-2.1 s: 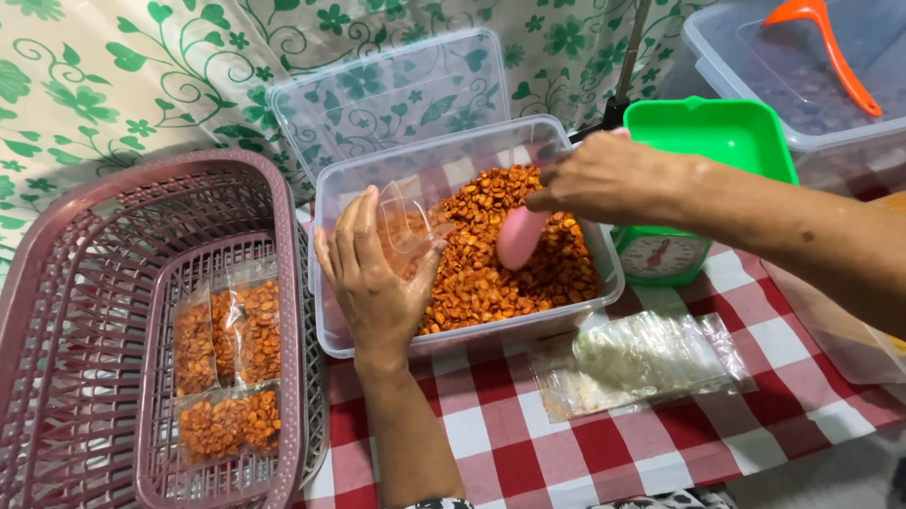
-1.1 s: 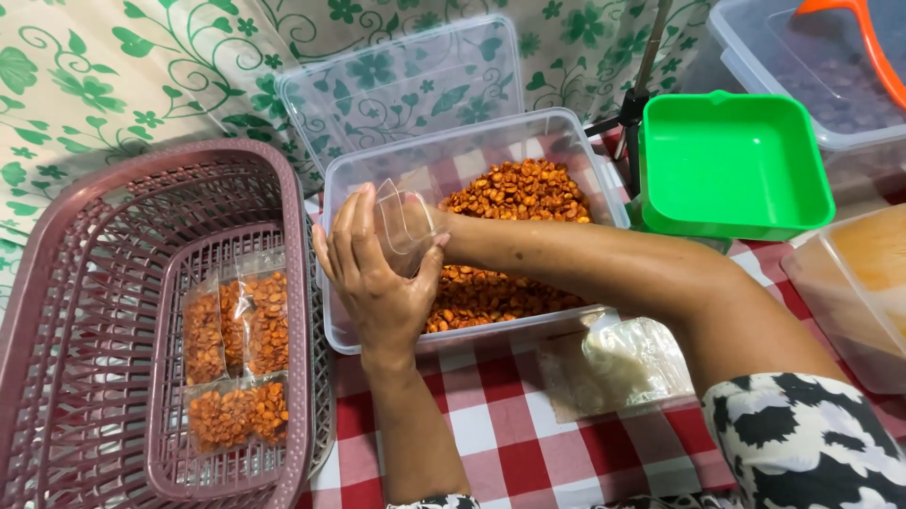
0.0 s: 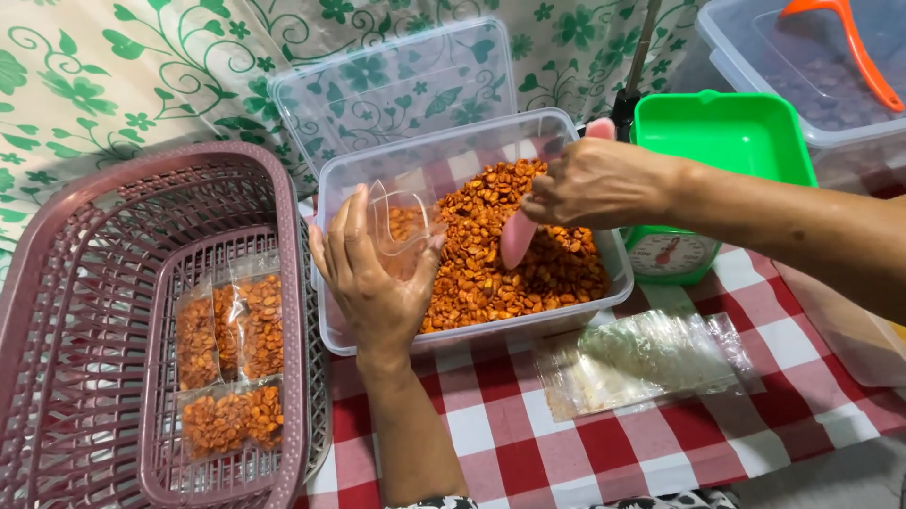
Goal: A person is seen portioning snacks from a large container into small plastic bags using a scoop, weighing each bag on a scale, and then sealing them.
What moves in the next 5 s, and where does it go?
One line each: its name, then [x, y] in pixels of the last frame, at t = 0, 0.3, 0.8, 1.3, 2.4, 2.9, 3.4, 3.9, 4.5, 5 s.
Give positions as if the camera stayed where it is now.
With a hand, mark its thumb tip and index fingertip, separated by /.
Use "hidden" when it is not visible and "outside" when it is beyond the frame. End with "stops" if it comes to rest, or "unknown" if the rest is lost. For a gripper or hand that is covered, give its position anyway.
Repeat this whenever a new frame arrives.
pink plastic scoop: [531, 221] [446, 187] [412, 193] [464, 213] [438, 214] [453, 272] [513, 243] [542, 221] [460, 208] [491, 224]
right hand: [560, 197]/[548, 195] [465, 183]/[454, 171] [458, 183]/[439, 186] [485, 181]/[498, 198] [427, 240]/[413, 232] [470, 261]/[467, 259] [542, 226]/[512, 225] [577, 206]/[538, 195] [446, 241]/[410, 240] [512, 211]/[503, 206]

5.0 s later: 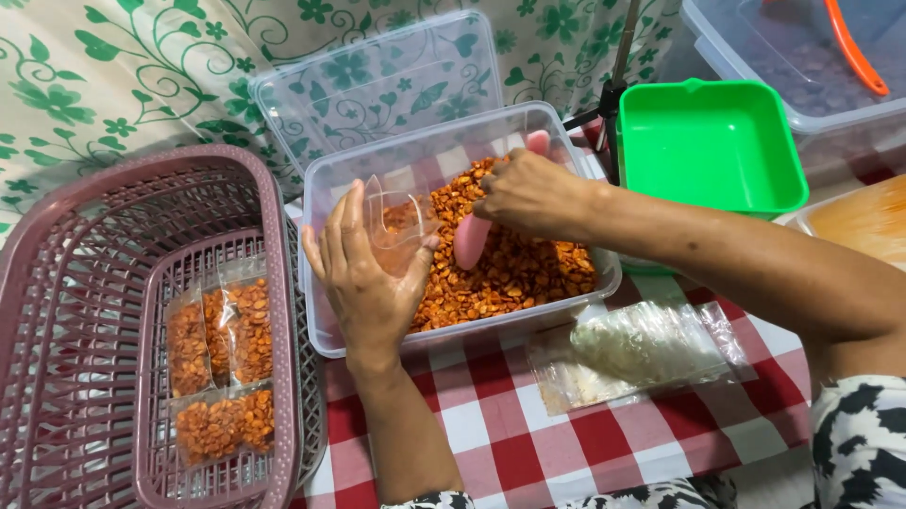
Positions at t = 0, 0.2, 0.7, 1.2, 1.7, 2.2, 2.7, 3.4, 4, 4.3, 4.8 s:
pink plastic scoop: [483, 221] [500, 216] [527, 164] [425, 197] [400, 183] [434, 207] [475, 236] [535, 178] [518, 181] [520, 173] [519, 156]
small clear plastic bag: [398, 229] [397, 229] [402, 234] [394, 225] [395, 218] [393, 220] [399, 225] [418, 238] [422, 231] stops
left hand: [436, 237]/[358, 188] [437, 237]/[360, 187] [439, 240]/[363, 187] [433, 236]/[353, 187] [432, 228]/[354, 185] [433, 232]/[351, 186] [435, 238]/[357, 188] [445, 255]/[392, 192] stops
right hand: [503, 207]/[494, 202] [533, 207]/[510, 198] [570, 159]/[527, 138] [448, 190]/[452, 201] [398, 230]/[408, 223] [430, 241]/[435, 230] [490, 244]/[487, 242] [550, 172]/[570, 168] [524, 181]/[531, 176] [535, 171]/[538, 167] [530, 160]/[539, 158]

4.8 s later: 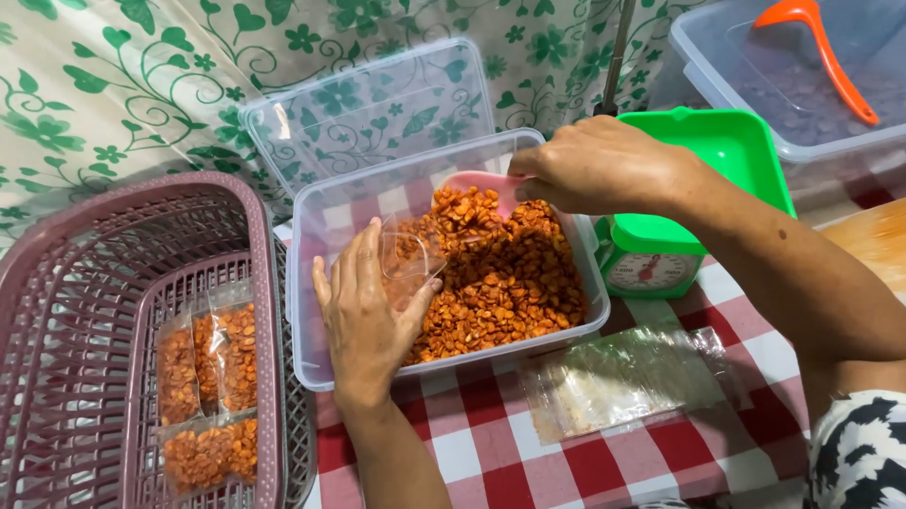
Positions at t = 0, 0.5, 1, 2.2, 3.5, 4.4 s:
pink plastic scoop: [507, 189] [501, 179] [475, 208] [480, 229] [465, 206] [463, 204]
small clear plastic bag: [409, 264] [405, 265] [404, 271] [399, 269] [382, 265] [387, 261]
left hand: [436, 283]/[376, 221] [441, 283]/[365, 219] [439, 289]/[366, 220] [422, 287]/[360, 226] [419, 267]/[342, 221] [422, 269]/[348, 219]
right hand: [517, 194]/[527, 190] [519, 182]/[531, 180] [501, 218]/[512, 213] [484, 225]/[480, 210] [445, 236]/[450, 245] [430, 242]/[448, 250]

